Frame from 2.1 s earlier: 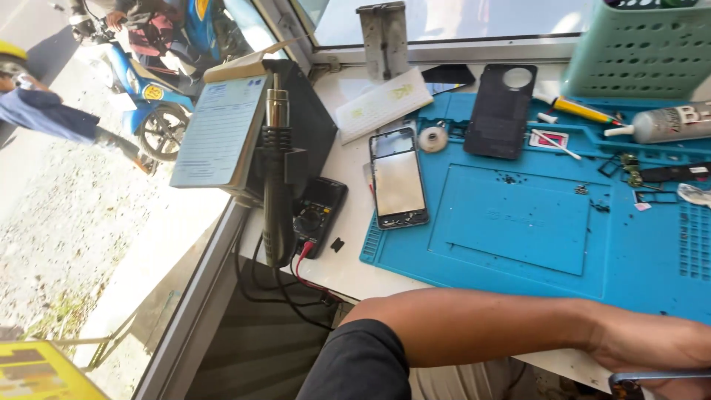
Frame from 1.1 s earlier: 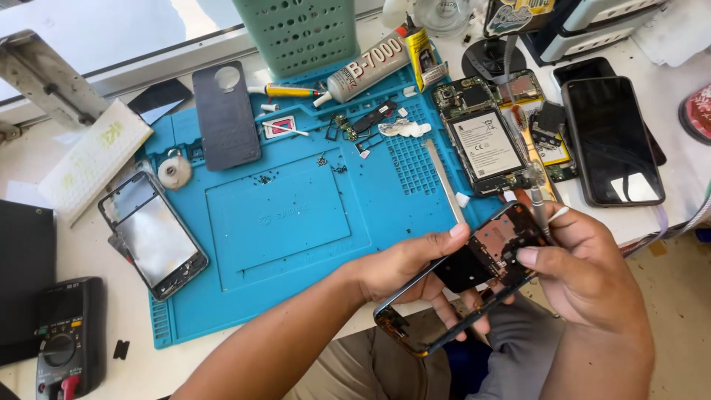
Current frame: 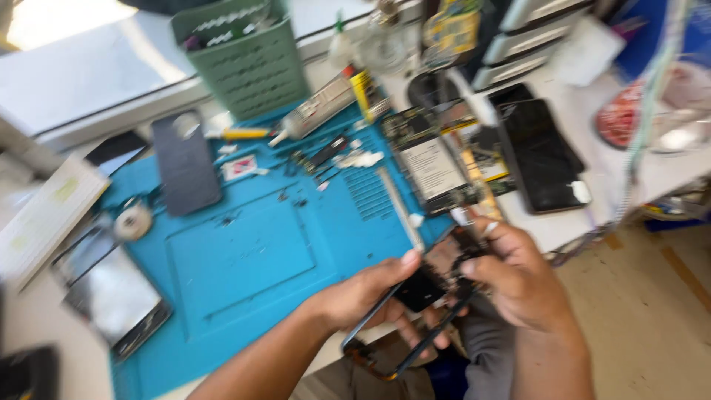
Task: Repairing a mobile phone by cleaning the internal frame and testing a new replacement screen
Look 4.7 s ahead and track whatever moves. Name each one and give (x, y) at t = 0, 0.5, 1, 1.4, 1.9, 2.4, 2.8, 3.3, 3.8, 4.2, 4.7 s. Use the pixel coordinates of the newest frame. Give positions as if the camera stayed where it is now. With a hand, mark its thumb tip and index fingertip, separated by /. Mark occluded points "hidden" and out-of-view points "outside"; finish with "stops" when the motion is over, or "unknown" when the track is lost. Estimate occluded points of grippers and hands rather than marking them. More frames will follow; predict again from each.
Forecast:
phone mid-frame with round camera housing: (417, 302) (415, 298) (420, 293) (421, 296) (419, 301) (417, 299) (418, 296) (379, 240) (363, 240) (384, 254) (386, 251)
silver screwdriver with red cap: (475, 229) (467, 229) (474, 232) (476, 235) (474, 226) (468, 225) (473, 224) (487, 211) (458, 214) (472, 195) (463, 201)
white cotton swab: (489, 229) (482, 230) (485, 229) (488, 232) (493, 231) (486, 230) (489, 226) (510, 220) (460, 220) (471, 214) (465, 213)
left hand: (417, 254)/(453, 293) (415, 252)/(456, 295) (413, 252)/(456, 290) (414, 254)/(458, 288) (417, 251)/(456, 305) (417, 252)/(455, 297) (415, 250)/(461, 285) (338, 200)/(413, 203) (319, 198)/(405, 204) (359, 212)/(430, 214) (364, 214)/(434, 213)
right hand: (462, 264)/(452, 241) (457, 265)/(461, 256) (460, 263)/(462, 253) (463, 266)/(465, 257) (471, 268)/(465, 251) (461, 265)/(454, 248) (461, 260)/(457, 245) (487, 225)/(474, 222) (457, 228)/(440, 205) (456, 218)/(455, 194) (451, 215)/(457, 197)

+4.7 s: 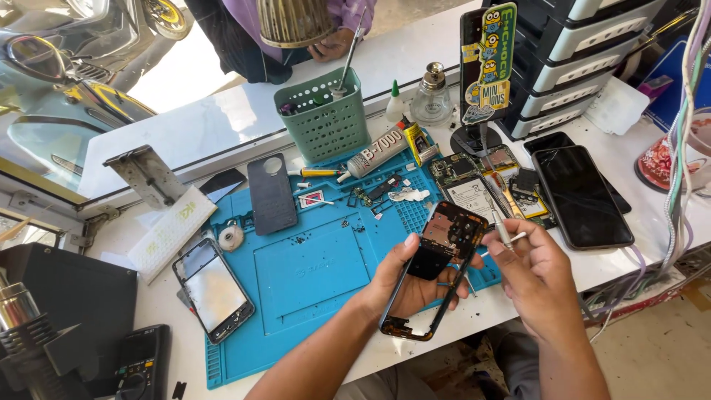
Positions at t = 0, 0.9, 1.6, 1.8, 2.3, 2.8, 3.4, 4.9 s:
phone mid-frame with round camera housing: (433, 270) (445, 267) (464, 266) (465, 269) (466, 275) (440, 267) (393, 253) (385, 251)
silver screwdriver with red cap: (503, 233) (593, 250) outside outside outside outside (492, 247) (464, 248)
white cotton swab: (505, 244) (538, 255) outside outside hidden hidden hidden hidden
left hand: (416, 237)/(476, 241) (412, 236)/(480, 258) (412, 231)/(478, 251) (412, 231)/(479, 253) (412, 234)/(479, 254) (414, 233)/(472, 242) (369, 210)/(430, 205) (394, 206)/(431, 208)
right hand: (492, 245)/(498, 231) (574, 261)/(581, 251) outside outside (694, 296)/(701, 296) outside (490, 252)/(489, 239) (471, 258)/(473, 245)

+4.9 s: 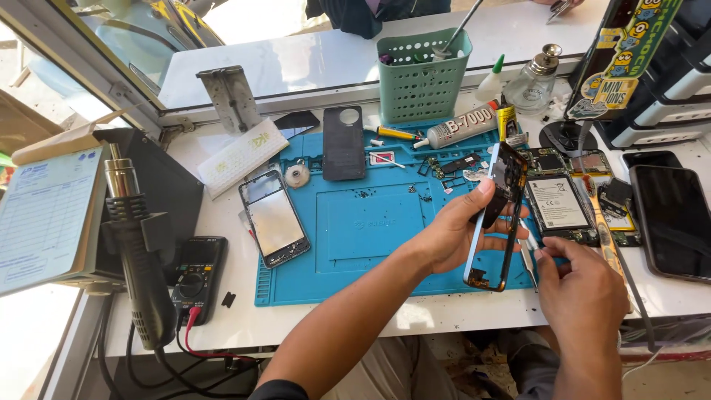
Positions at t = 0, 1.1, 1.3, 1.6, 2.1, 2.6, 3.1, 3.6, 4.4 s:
phone mid-frame with round camera housing: (497, 217) (493, 210) (481, 207) (430, 179) (249, 151) (252, 145) (253, 148) stops
smartphone with new replacement screen: (555, 200) (555, 200) (549, 192) (551, 187) (552, 192) (543, 183) (551, 182) (594, 182) (493, 236)
white charging cable: (585, 279) (585, 279) (585, 279) (585, 279) hidden hidden hidden hidden (492, 349)
left hand: (489, 182)/(521, 195) (513, 205)/(490, 169) (502, 195)/(490, 173) (464, 187)/(424, 140) (289, 149)/(247, 119) (280, 154)/(252, 142) (438, 211)/(450, 154) (481, 238)/(489, 200) (463, 219)/(482, 204)
right hand: (542, 255)/(546, 243) (552, 232)/(563, 217) (515, 200)/(552, 196) (511, 198)/(543, 198) (525, 198)/(548, 193) (536, 197)/(540, 169) (535, 181)/(553, 162) (587, 193)/(587, 150) (515, 233)/(490, 210)

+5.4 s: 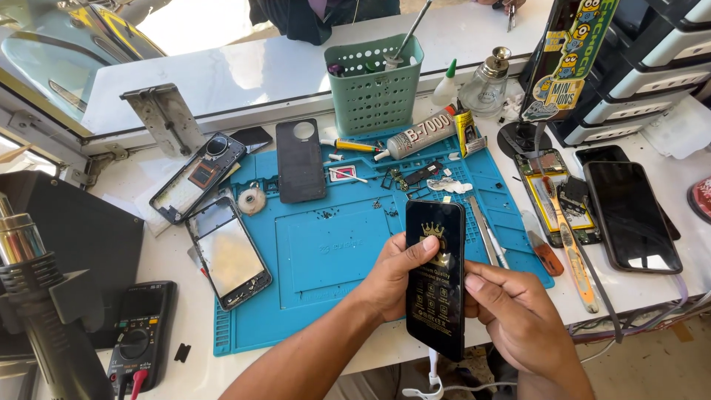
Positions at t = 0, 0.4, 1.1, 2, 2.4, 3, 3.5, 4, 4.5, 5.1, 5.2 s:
smartphone with new replacement screen: (434, 279) (434, 280) (433, 279) (433, 279) (436, 277) (432, 253) (433, 256) (422, 270) (410, 277) (416, 272) (417, 272)
white charging cable: (433, 380) (432, 381) (432, 382) (431, 380) (437, 378) (450, 354) (452, 359) (430, 370) (410, 391) (427, 375) (428, 374)
left hand: (437, 241)/(436, 253) (435, 244)/(442, 253) (434, 242)/(440, 251) (437, 242)/(438, 249) (438, 242)/(443, 245) (404, 220)/(437, 222) (432, 229)/(432, 229) (424, 239)/(430, 238) (404, 241)/(418, 235) (431, 243)/(424, 235) (432, 241)/(424, 231)
right hand: (469, 279)/(441, 258) (469, 282)/(441, 258) (467, 283)/(438, 260) (466, 284)/(438, 261) (471, 280)/(442, 257) (461, 284)/(440, 250) (456, 283)/(440, 249) (434, 303)/(421, 254) (405, 329)/(417, 259) (442, 290)/(416, 267) (441, 287)/(416, 266)

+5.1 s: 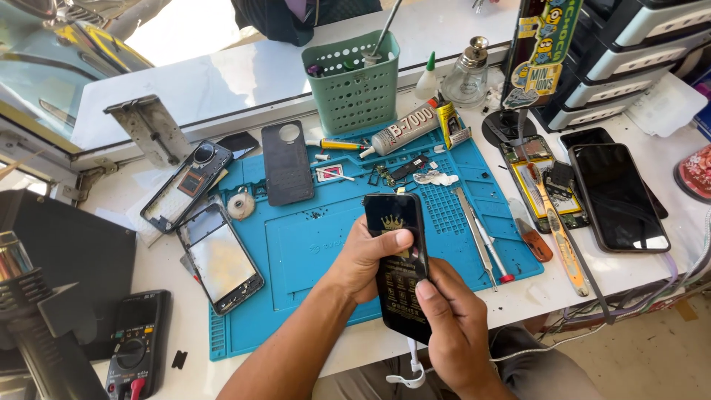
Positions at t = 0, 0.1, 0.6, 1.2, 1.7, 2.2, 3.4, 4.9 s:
smartphone with new replacement screen: (399, 267) (401, 266) (402, 271) (398, 273) (397, 276) (395, 281) (394, 286) (415, 263)
white charging cable: (417, 368) (417, 367) (410, 367) (408, 368) (407, 369) (404, 376) (400, 381) (428, 356)
left hand: (412, 237)/(407, 230) (413, 234)/(406, 225) (411, 242)/(403, 234) (408, 246)/(401, 236) (406, 249)/(400, 242) (399, 253)/(402, 247) (399, 261)/(404, 256) (415, 234)/(411, 218)
right hand: (424, 283)/(399, 261) (423, 280)/(400, 261) (438, 275)/(406, 261) (434, 280)/(404, 272) (432, 284)/(403, 279) (427, 292)/(400, 275) (422, 298)/(397, 283) (456, 255)/(425, 240)

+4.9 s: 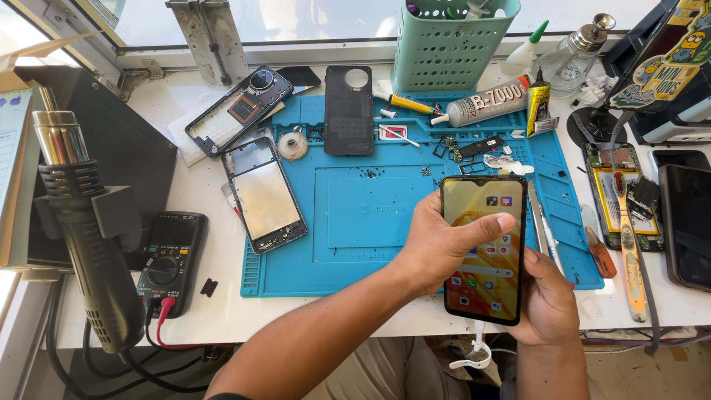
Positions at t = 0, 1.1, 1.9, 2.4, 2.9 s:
smartphone with new replacement screen: (483, 250) (497, 236) (535, 227) (554, 231) (504, 252)
white charging cable: (479, 347) (491, 341) (512, 337) (517, 339) (509, 337)
left hand: (508, 221)/(495, 202) (481, 191)/(511, 190) (520, 254)/(525, 203) (518, 246)/(512, 183) (502, 219)/(530, 230)
right hand: (528, 252)/(490, 228) (492, 294)/(493, 227) (541, 301)/(531, 219) (588, 289)/(552, 219) (527, 258)/(490, 239)

